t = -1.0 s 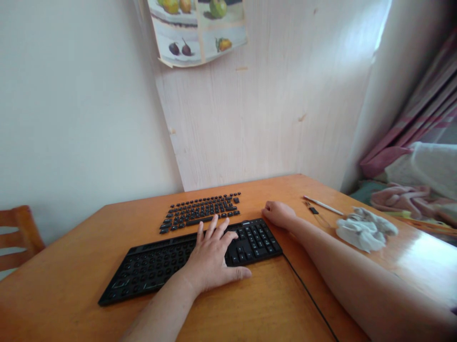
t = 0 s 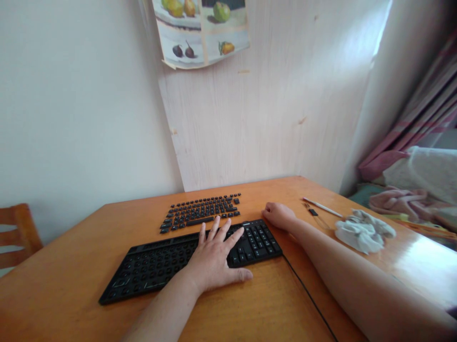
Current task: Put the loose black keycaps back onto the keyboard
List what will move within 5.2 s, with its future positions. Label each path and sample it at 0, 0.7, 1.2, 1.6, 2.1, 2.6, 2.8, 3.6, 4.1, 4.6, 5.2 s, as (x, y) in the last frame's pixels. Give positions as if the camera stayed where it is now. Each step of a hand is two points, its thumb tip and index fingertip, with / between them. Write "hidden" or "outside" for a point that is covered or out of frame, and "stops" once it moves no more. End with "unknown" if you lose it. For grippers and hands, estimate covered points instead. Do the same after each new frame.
small black keycap: (239, 196) (239, 196) (239, 196) (239, 196) (239, 196) (239, 196) (239, 196) (240, 195) (240, 202) (237, 222) (238, 224)
left hand: (249, 277)/(242, 232) (224, 224)/(215, 203) (203, 203)/(206, 211) (208, 222)/(207, 233) (212, 226)/(211, 236) stops
right hand: (265, 212)/(268, 215) (265, 211)/(268, 215) (266, 211)/(268, 215) (265, 211)/(269, 216) (262, 209)/(265, 213) (245, 196)/(244, 193) (242, 196)/(241, 194) (242, 196)/(242, 198) (243, 204)/(243, 204) (242, 223)/(239, 223) (243, 226)/(241, 228)

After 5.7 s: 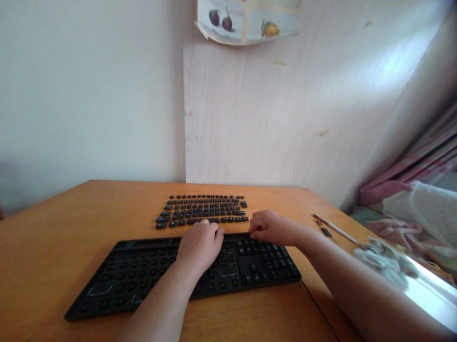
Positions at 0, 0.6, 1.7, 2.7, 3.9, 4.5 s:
right hand: (255, 236)/(254, 239) (255, 235)/(255, 240) (259, 235)/(259, 243) (256, 199)/(257, 206) (244, 199)/(243, 200) (251, 203)/(251, 205)

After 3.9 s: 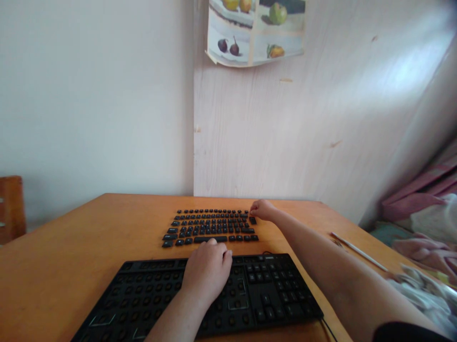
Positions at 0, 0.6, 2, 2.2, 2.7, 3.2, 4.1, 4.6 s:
small black keycap: (251, 212) (259, 218) (253, 261) (253, 262) (254, 263) (253, 263) (254, 266) (255, 266)
right hand: (253, 214)/(252, 215) (261, 219)/(261, 220) (259, 260)/(257, 260) (259, 260)/(258, 260) (257, 262)/(258, 260) (257, 263)/(258, 260) (266, 269)/(260, 267) (265, 269)/(260, 265)

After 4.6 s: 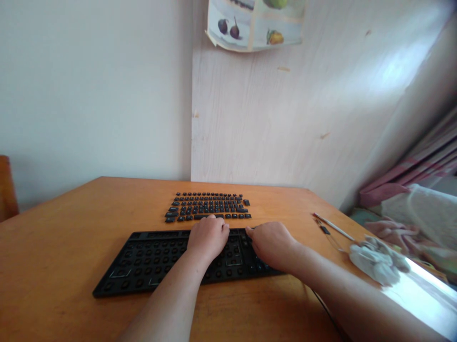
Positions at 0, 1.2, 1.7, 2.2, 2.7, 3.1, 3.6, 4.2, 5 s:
right hand: (256, 238)/(252, 236) (253, 230)/(248, 230) (253, 230)/(248, 230) (252, 230)/(249, 230) (252, 231)/(248, 231) (251, 231)/(248, 233) (258, 232)/(248, 234) (258, 229)/(249, 232) (257, 197)/(256, 201)

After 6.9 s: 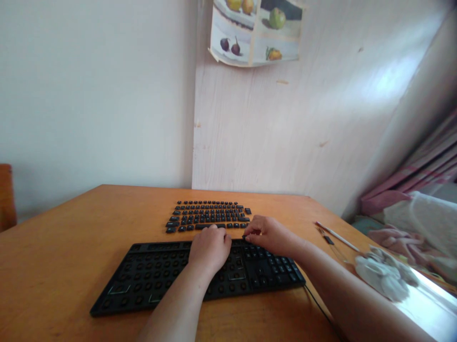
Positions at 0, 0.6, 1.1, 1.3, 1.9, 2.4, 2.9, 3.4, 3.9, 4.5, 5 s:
right hand: (249, 237)/(246, 239) (249, 241)/(246, 242) (248, 242)/(247, 244) (248, 242)/(247, 245) (252, 235)/(246, 238) (252, 242)/(245, 247) (257, 239)/(251, 245) (259, 243)/(254, 250) (265, 242)/(260, 248) (260, 243)/(255, 251) (256, 235)/(247, 238)

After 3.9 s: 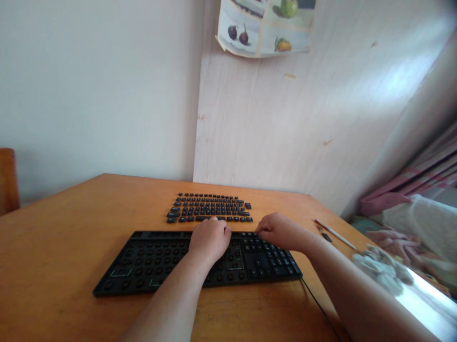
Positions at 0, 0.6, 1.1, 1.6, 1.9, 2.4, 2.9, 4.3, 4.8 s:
left hand: (229, 227)/(224, 235) (229, 227)/(224, 234) (229, 227)/(224, 235) (233, 226)/(225, 236) (246, 242)/(230, 227) (240, 282)/(230, 224) (200, 301)/(201, 227) (134, 217)/(141, 212) (141, 218)/(148, 213)
right hand: (265, 235)/(259, 242) (259, 236)/(254, 244) (256, 228)/(247, 231) (274, 219)/(274, 224) (274, 216)/(275, 222) (273, 215)/(273, 221) (273, 215)/(273, 220) (271, 215)/(271, 219) (250, 208)/(248, 201)

